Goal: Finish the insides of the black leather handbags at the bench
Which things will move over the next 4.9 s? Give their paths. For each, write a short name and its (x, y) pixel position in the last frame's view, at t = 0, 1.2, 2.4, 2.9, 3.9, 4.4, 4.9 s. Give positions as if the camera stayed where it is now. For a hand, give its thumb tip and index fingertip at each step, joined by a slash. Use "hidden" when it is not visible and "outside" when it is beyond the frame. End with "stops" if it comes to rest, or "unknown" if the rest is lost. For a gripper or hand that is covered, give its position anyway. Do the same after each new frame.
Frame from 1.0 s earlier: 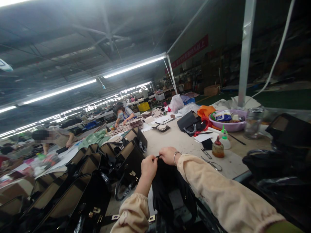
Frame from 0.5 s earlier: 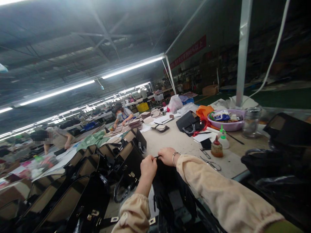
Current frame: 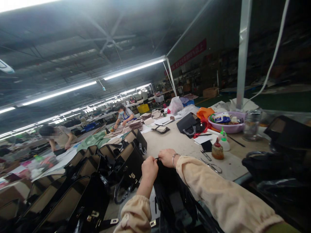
black leather handbag: (174, 197) (175, 187) (167, 189) (167, 186) (168, 185) stops

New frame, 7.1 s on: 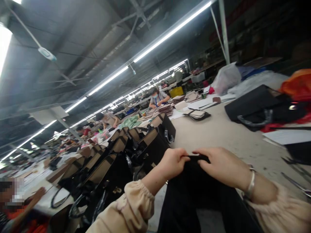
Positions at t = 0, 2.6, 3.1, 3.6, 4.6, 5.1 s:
black leather handbag: (204, 201) (186, 184) (202, 215) (208, 232) outside outside
left hand: (189, 158)/(190, 160) (195, 160)/(198, 161) (194, 155)/(196, 152) (142, 198)/(160, 190) (173, 167)/(171, 173) (173, 166)/(175, 169)

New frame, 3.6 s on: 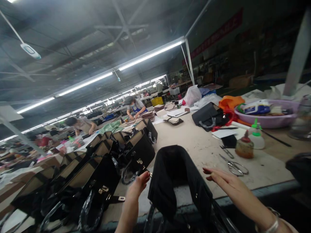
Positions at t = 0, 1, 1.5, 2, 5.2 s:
left hand: (137, 175)/(148, 173) (157, 155)/(156, 161) (157, 154)/(158, 158) (158, 152)/(159, 155) unknown
right hand: (211, 175)/(203, 170) (198, 193)/(206, 200) (195, 169)/(199, 173) (186, 159)/(195, 166) (191, 220)/(184, 199)

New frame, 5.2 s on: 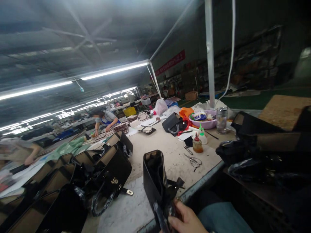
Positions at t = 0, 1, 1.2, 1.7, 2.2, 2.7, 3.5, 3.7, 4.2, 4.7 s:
black leather handbag: (158, 189) (145, 189) (143, 186) (147, 188) (146, 186) (145, 181) (147, 183) stops

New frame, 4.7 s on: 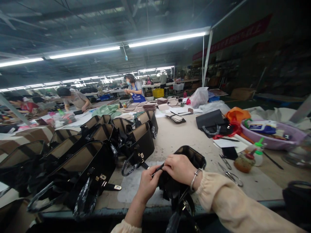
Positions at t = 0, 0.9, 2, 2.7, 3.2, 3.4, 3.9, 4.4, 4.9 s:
left hand: (161, 171)/(164, 167) (162, 167)/(162, 167) (163, 168)/(162, 169) (162, 167)/(161, 168) (166, 161)/(165, 164) (166, 161)/(165, 165) (167, 162)/(165, 166) (167, 161)/(165, 166) (170, 158)/(169, 157)
right hand: (164, 166)/(168, 169) (171, 162)/(174, 163) (171, 160)/(175, 161) (171, 159)/(175, 161) (172, 158)/(176, 159) (176, 156)/(179, 158) (176, 155)/(179, 157) (176, 155)/(176, 151) (176, 154)/(177, 155)

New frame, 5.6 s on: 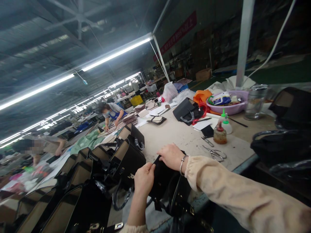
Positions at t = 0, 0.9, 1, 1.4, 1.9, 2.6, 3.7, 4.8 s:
black leather handbag: (170, 185) (172, 185) (172, 186) (173, 184) (174, 185) (175, 184) (176, 184) (173, 178)
left hand: (153, 165)/(154, 173) (156, 162)/(157, 167) (156, 161)/(156, 166) (157, 162)/(156, 167) (157, 162)/(157, 168) (161, 155)/(161, 160) (165, 153)/(165, 152) (159, 153)/(158, 154)
right hand: (161, 158)/(159, 156) (161, 158)/(162, 158) (163, 157)/(161, 155) (165, 153)/(162, 148) (165, 152)/(164, 152) (168, 152)/(165, 148) (169, 148)/(169, 150) unknown

